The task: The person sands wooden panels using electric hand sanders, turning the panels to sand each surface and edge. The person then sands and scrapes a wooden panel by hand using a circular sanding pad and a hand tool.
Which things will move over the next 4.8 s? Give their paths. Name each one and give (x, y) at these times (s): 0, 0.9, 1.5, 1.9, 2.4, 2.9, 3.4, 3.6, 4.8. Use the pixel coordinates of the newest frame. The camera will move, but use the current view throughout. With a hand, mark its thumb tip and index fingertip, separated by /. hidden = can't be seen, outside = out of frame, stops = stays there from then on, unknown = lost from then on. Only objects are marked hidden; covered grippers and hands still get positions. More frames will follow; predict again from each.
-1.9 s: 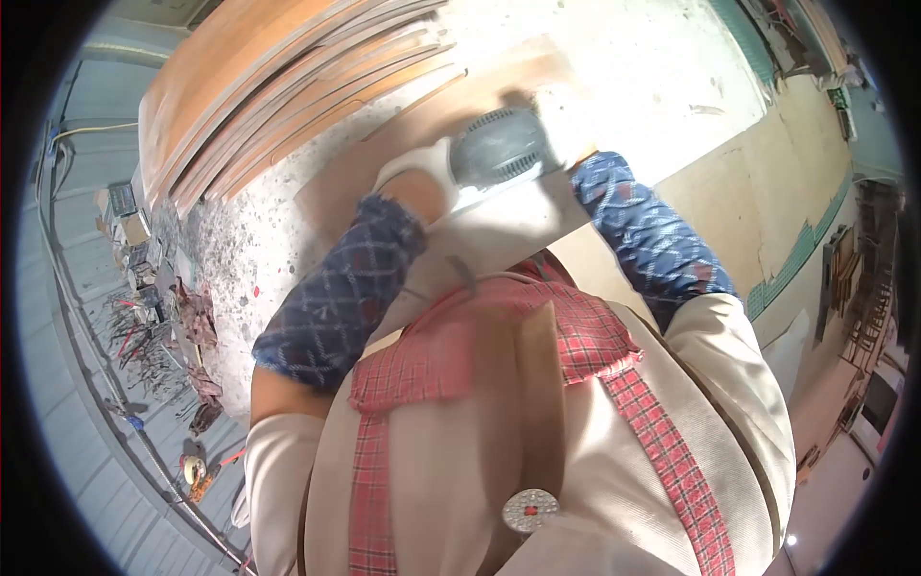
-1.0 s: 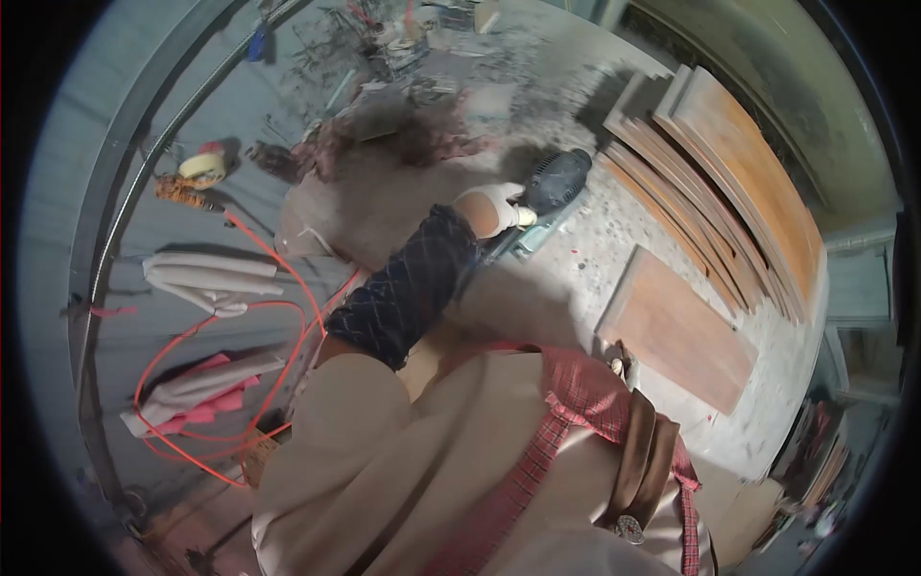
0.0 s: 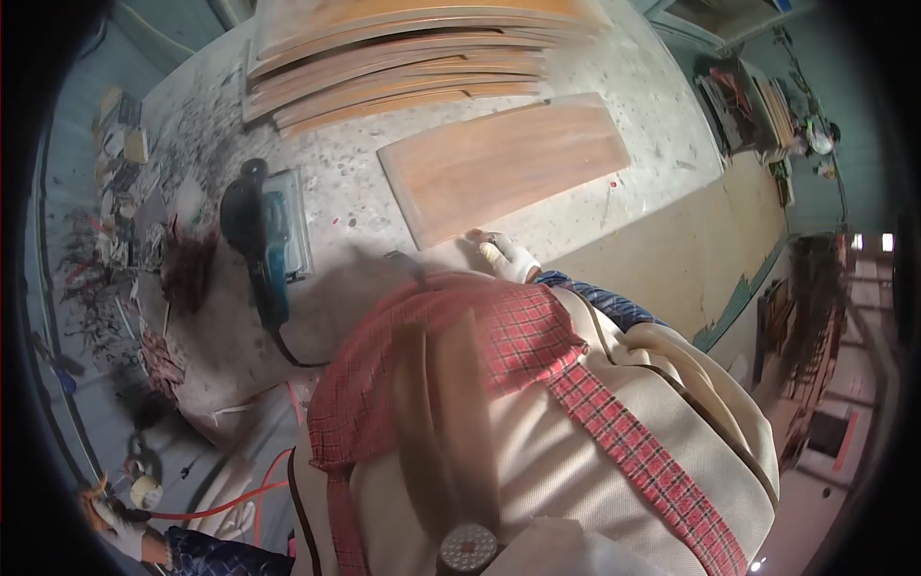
orange air blow gun: hidden (519, 125) (442, 149) (379, 135) (288, 245) (170, 245) (205, 276) stops
right hand: (479, 249)/(472, 236) (549, 235)/(550, 225) (525, 195)/(542, 173) (527, 197)/(545, 174) (486, 212)/(494, 183) (465, 215)/(477, 182) (474, 212)/(475, 196) (482, 221)/(492, 187) (503, 205)/(509, 181)

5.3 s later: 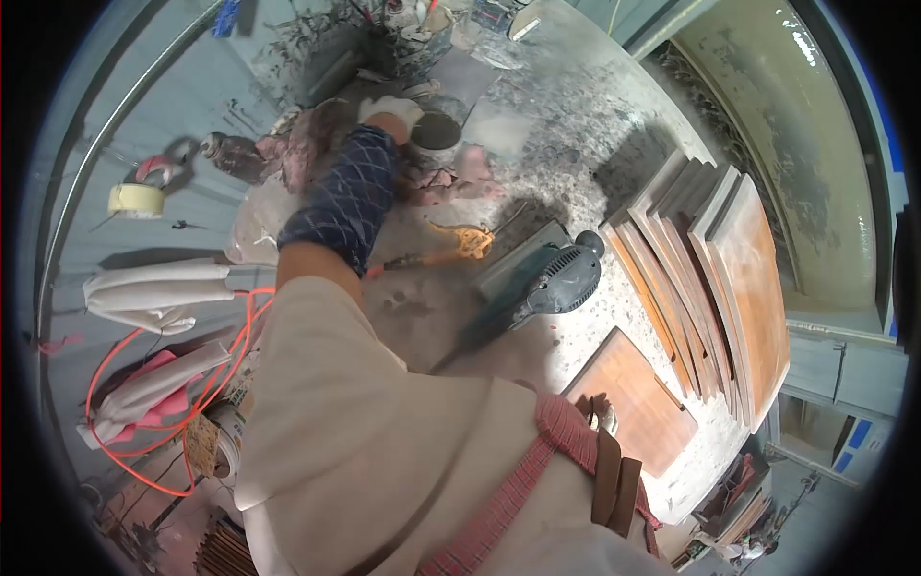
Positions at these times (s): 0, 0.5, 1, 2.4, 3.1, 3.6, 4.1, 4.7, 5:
round can of dark putty: (436, 130) (451, 130) (491, 200) (469, 180) (469, 180) (469, 180) (469, 180) (469, 180) (449, 168)
square yellow-edged sanding pad: hidden (363, 109) (363, 109) (373, 100) (542, 115) stops
left hand: (421, 117)/(414, 111) (463, 161)/(454, 106) (496, 182)/(481, 131) (398, 131)/(361, 86) (388, 139)/(371, 128) (369, 136)/(367, 115) (375, 146)/(363, 126) (422, 141)/(415, 123) (441, 181)/(464, 126)
right hand: (592, 412)/(609, 405) (584, 415)/(603, 405) (583, 410)/(601, 400) (579, 412)/(595, 402) (582, 412)/(601, 403) (576, 413)/(598, 401) (571, 414)/(593, 402) (561, 422)/(583, 411) (546, 414)/(557, 405)

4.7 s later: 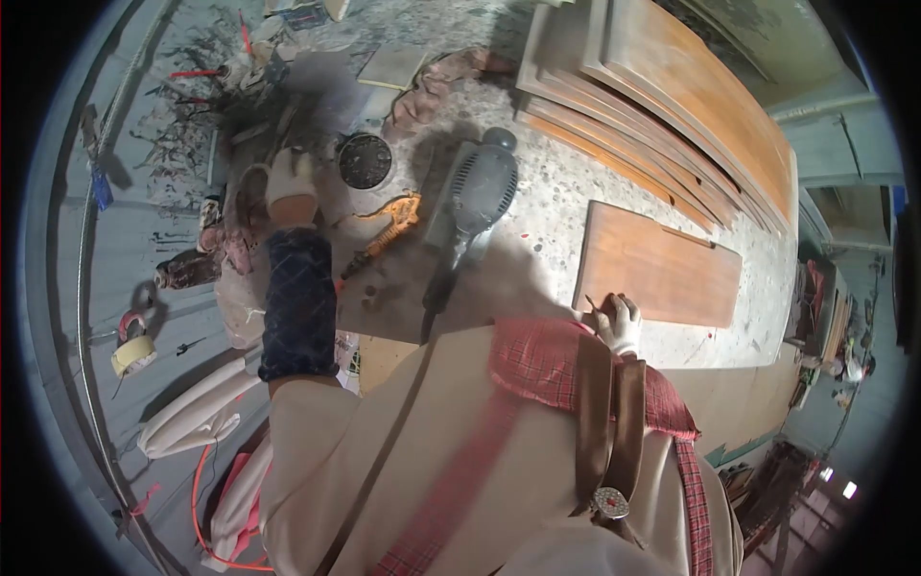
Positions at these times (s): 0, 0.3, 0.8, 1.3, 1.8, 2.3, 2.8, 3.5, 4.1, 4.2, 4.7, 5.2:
round can of dark putty: (364, 161) (346, 164) (358, 161) (498, 310) (519, 284) (506, 278) (509, 280) (509, 277) stops
small metal putty scraper: hidden hidden hidden hidden (483, 286) (481, 284) (469, 303) (460, 311) (453, 319) (486, 300) hidden hidden
left hand: (309, 160)/(296, 151) (350, 179)/(338, 123) (367, 180)/(348, 126) (498, 329)/(493, 244) (489, 287)/(491, 268) (483, 289)/(475, 276) (479, 301)/(476, 295) (468, 330)/(483, 295) (468, 315)/(465, 310) (483, 314)/(481, 303) (511, 300)/(512, 288) (491, 265)/(492, 258)
right hand: (597, 320)/(610, 298) (576, 321)/(582, 306) (570, 329)/(583, 306) (596, 330)/(604, 309) (586, 324)/(594, 298) (504, 307)/(514, 244) (504, 311)/(515, 247) (501, 309)/(513, 244) (515, 303)/(535, 244) (521, 308)/(537, 251) (515, 306)/(532, 255) (511, 308)/(518, 251)

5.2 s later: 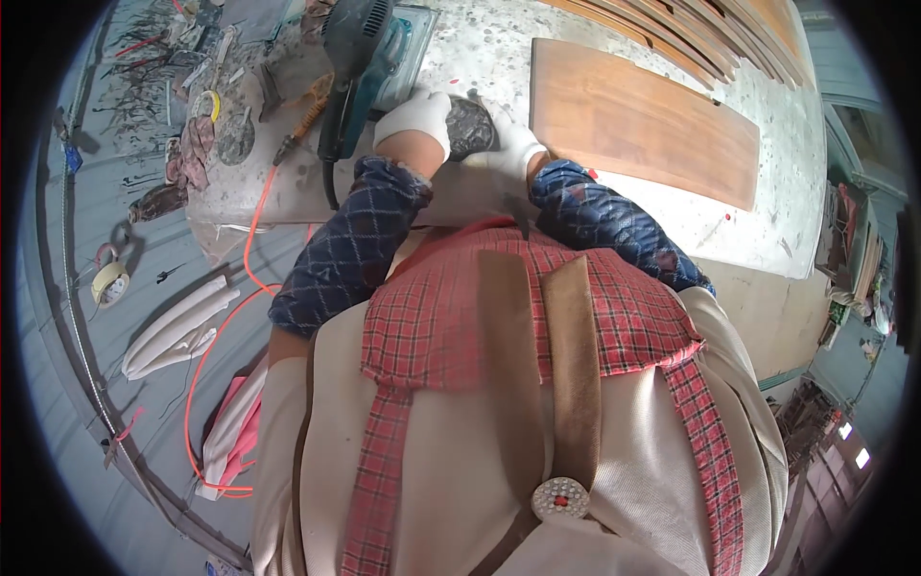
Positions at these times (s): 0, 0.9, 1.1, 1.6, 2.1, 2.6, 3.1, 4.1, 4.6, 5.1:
round can of dark putty: (466, 128) (467, 126) (474, 127) (464, 127) (462, 128) (461, 129) (460, 134) (553, 121) hidden hidden
small metal putty scraper: hidden hidden hidden (442, 129) (443, 134) (444, 139) (405, 150) (666, 156) (699, 170) (689, 172)
left hand: (434, 118)/(438, 112) (442, 116)/(442, 111) (445, 119)/(447, 110) (446, 130)/(443, 121) (444, 154)/(455, 140) (437, 148)/(436, 138) (409, 157)/(404, 147) (655, 154)/(657, 153) (694, 172)/(693, 165) (671, 173)/(677, 173)
right hand: (467, 166)/(472, 104) (464, 164)/(477, 103) (466, 163)/(477, 101) (464, 164)/(476, 97) (466, 164)/(478, 97) (466, 165)/(476, 102) (466, 169)/(475, 106) (722, 195)/(736, 194) stops

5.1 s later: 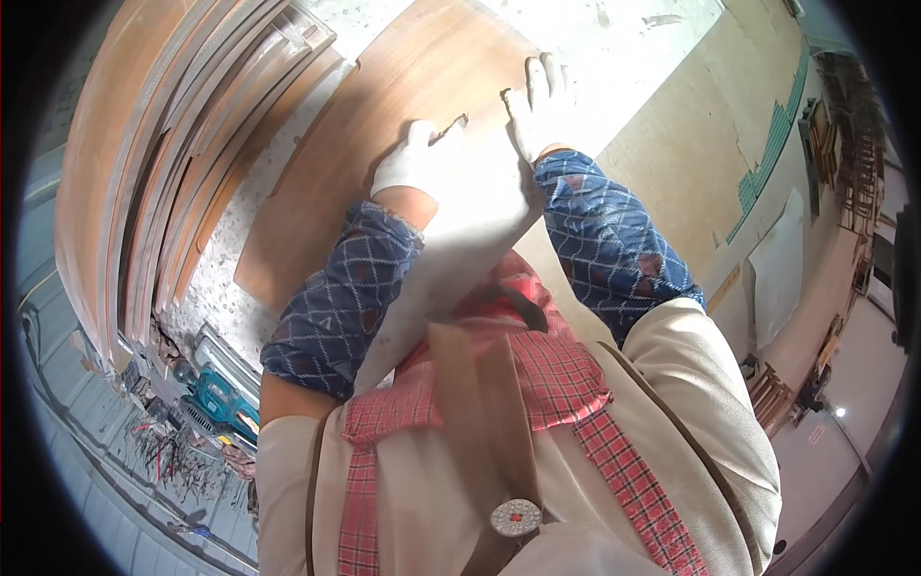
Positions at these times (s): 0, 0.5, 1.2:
left hand: (438, 159)/(446, 145) (431, 137)/(449, 121) (426, 152)/(445, 135)

